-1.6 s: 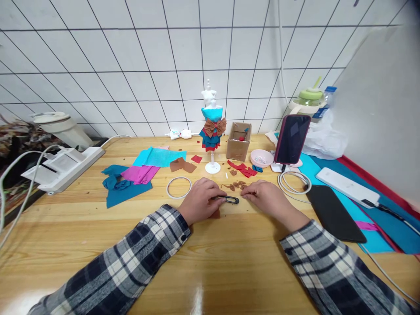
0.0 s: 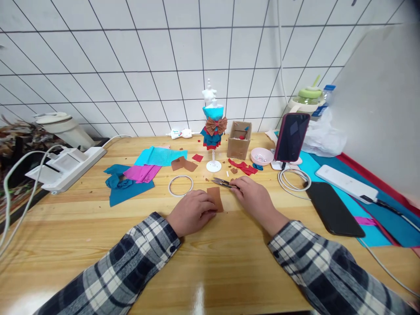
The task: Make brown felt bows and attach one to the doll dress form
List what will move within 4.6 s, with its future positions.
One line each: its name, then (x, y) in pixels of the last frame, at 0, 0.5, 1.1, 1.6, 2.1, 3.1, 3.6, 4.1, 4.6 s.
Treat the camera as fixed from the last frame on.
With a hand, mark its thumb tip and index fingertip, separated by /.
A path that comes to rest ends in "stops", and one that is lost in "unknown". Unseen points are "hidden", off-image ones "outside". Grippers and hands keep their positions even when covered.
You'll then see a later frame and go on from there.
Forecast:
right hand: (234, 187)/(232, 184) (222, 210)/(222, 212) (223, 208)/(226, 212) (223, 209)/(224, 211) stops

